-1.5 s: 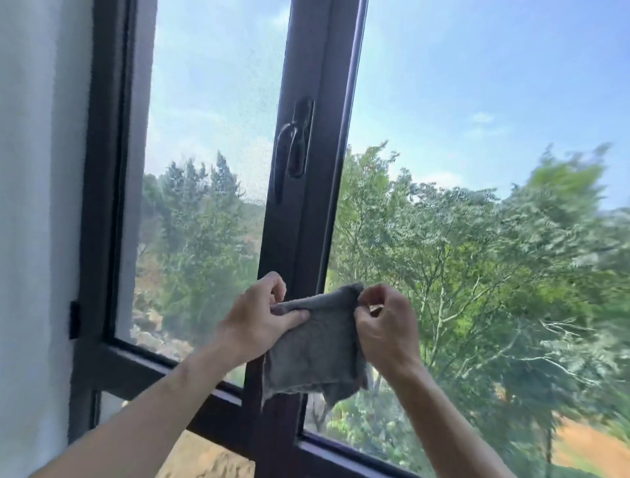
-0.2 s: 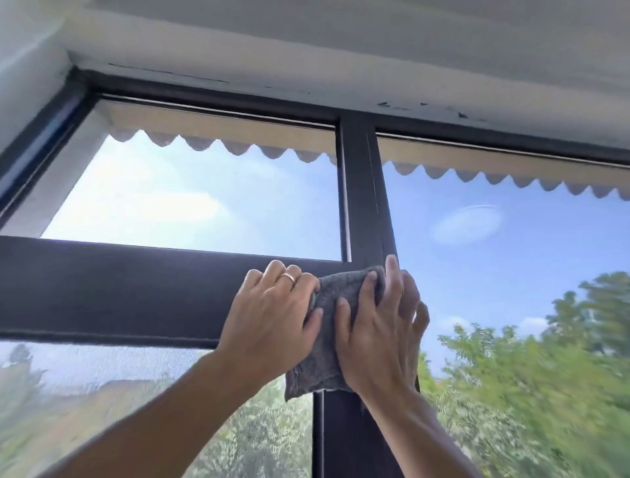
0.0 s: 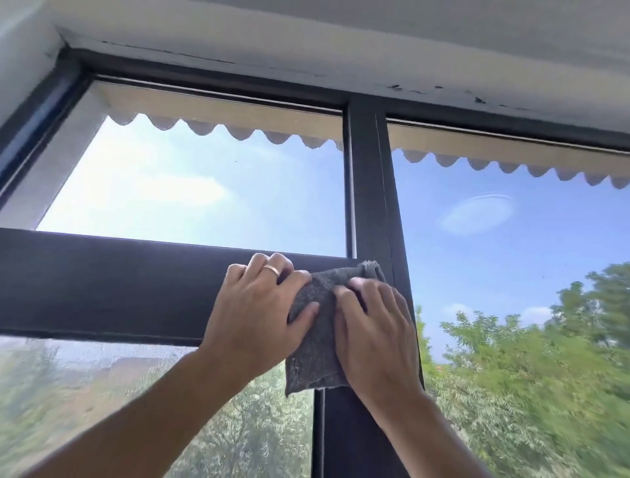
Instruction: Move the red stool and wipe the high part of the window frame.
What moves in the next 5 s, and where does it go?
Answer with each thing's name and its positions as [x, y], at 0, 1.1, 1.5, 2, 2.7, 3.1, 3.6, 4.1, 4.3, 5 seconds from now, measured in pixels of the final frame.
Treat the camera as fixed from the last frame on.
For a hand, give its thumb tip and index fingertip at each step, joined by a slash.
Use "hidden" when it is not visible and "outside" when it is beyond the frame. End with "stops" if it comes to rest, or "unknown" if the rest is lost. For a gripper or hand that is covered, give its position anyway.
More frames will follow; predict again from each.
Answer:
gray cleaning cloth: [325, 325] [235, 312] [173, 306] [84, 295] outside outside [240, 252] [269, 277] [259, 271] [185, 273]
left hand: [312, 304]/[297, 286] [176, 317]/[185, 280] [105, 321]/[124, 281] outside outside outside [130, 292]/[145, 272] [174, 291]/[184, 272] [174, 299]/[184, 272] [93, 297]/[112, 268]
right hand: [344, 301]/[348, 285] [223, 314]/[247, 284] [171, 299]/[192, 278] [90, 287]/[115, 268] outside outside [243, 244]/[255, 223] [275, 249]/[283, 247] [266, 246]/[277, 253] [178, 242]/[182, 237]

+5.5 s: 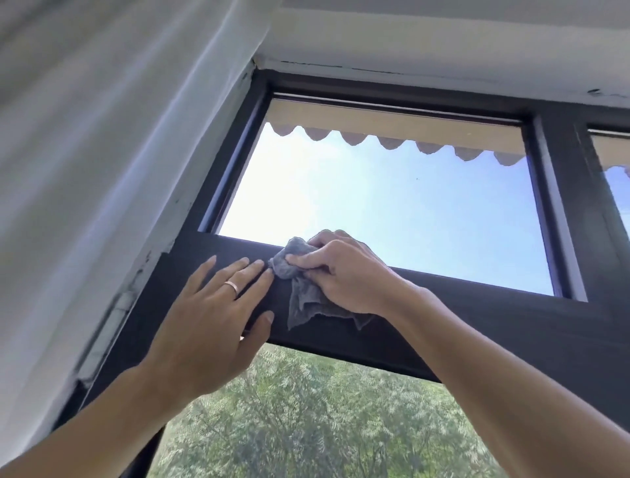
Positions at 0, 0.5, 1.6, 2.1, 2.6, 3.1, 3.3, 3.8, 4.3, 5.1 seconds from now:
gray cleaning cloth: [309, 288] [271, 280] [225, 257] [222, 219] [225, 202] [226, 181] [230, 174] [238, 143] [235, 132] [250, 93]
left hand: [267, 312]/[265, 280] [212, 309]/[215, 275] [218, 242]/[225, 219] [218, 219]/[217, 206] [218, 207]/[218, 184] [231, 202]/[241, 172] [238, 200]/[248, 159] [247, 157]/[252, 138] [245, 158]/[253, 126] [260, 116]/[260, 93]
right hand: [304, 263]/[283, 257] [271, 259]/[242, 258] [239, 246]/[231, 244] [237, 227]/[219, 228] [244, 224]/[231, 211] [273, 194]/[272, 176] [277, 188]/[278, 168] [285, 163]/[289, 145] [298, 155]/[301, 133] [299, 143]/[308, 118]

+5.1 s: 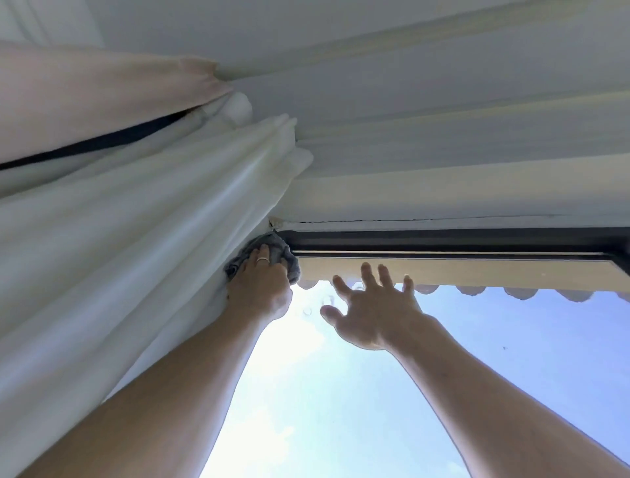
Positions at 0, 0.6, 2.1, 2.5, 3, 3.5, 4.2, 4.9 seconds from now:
gray cleaning cloth: [268, 252] [274, 244] [355, 241] [376, 244] [450, 243] [531, 247] [586, 240] outside
left hand: [278, 274]/[280, 251] [290, 260]/[290, 240] [356, 260]/[381, 241] [383, 260]/[406, 242] [463, 263]/[485, 245] [556, 265]/[570, 248] outside/[626, 241] outside
right hand: [324, 303]/[334, 272] [326, 302]/[332, 271] [456, 297]/[454, 262] [479, 299]/[476, 269] [544, 297]/[528, 268] [616, 283]/[584, 264] outside outside

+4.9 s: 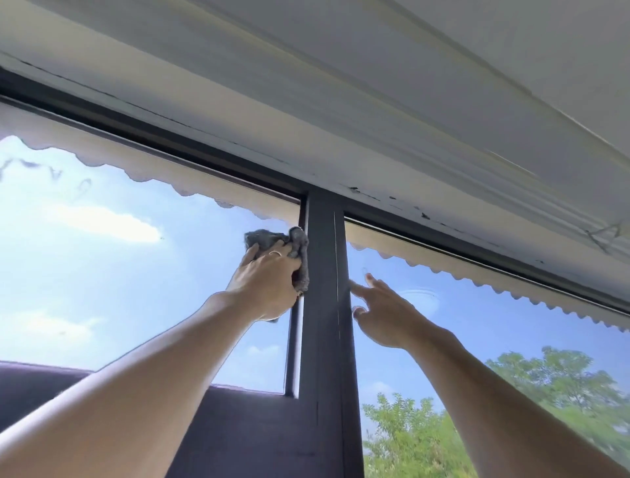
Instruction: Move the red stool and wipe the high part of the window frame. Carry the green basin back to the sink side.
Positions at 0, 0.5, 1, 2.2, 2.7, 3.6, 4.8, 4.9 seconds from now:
gray cleaning cloth: [282, 254] [419, 474] hidden hidden hidden hidden hidden hidden
left hand: [290, 277]/[308, 266] [415, 462]/[419, 405] unknown
right hand: [358, 304]/[341, 273] [434, 476]/[411, 468] unknown

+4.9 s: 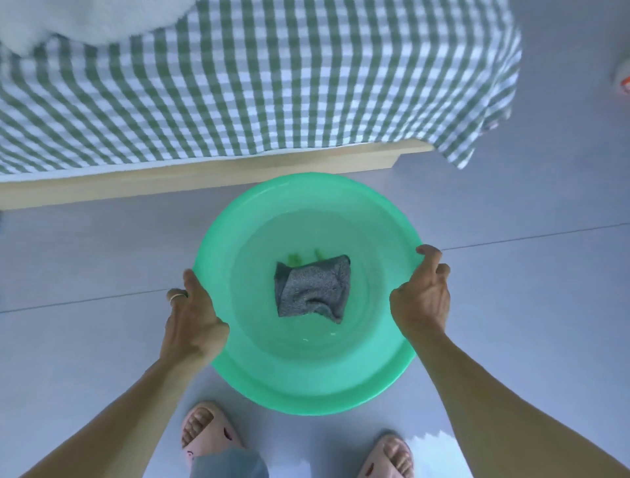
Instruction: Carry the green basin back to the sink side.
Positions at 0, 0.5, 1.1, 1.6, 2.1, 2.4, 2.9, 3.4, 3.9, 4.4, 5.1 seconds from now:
gray cleaning cloth: [313, 288] outside outside outside outside outside outside outside outside outside outside
green plastic basin: [310, 294] outside outside outside outside outside outside outside outside outside outside
left hand: [208, 322]/[201, 277] [496, 206]/[487, 124] outside outside outside outside outside outside outside outside outside
right hand: [417, 293]/[420, 252] outside outside outside outside outside outside outside outside outside outside

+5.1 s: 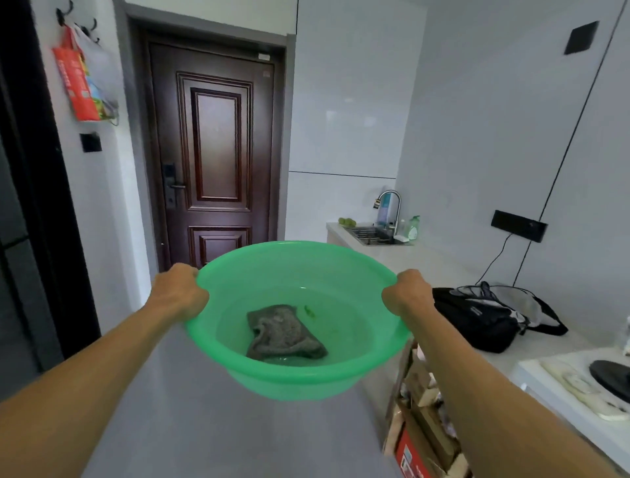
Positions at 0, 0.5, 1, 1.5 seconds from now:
gray cleaning cloth: [282, 333] [332, 248] [369, 233] [398, 234]
green plastic basin: [298, 317] [339, 241] [375, 230] [402, 235]
left hand: [196, 294]/[203, 287] [293, 223]/[296, 222] [346, 219]/[345, 215] [381, 223]/[382, 221]
right hand: [393, 293]/[396, 289] [388, 236]/[389, 236] [410, 230]/[413, 228] [428, 238]/[433, 237]

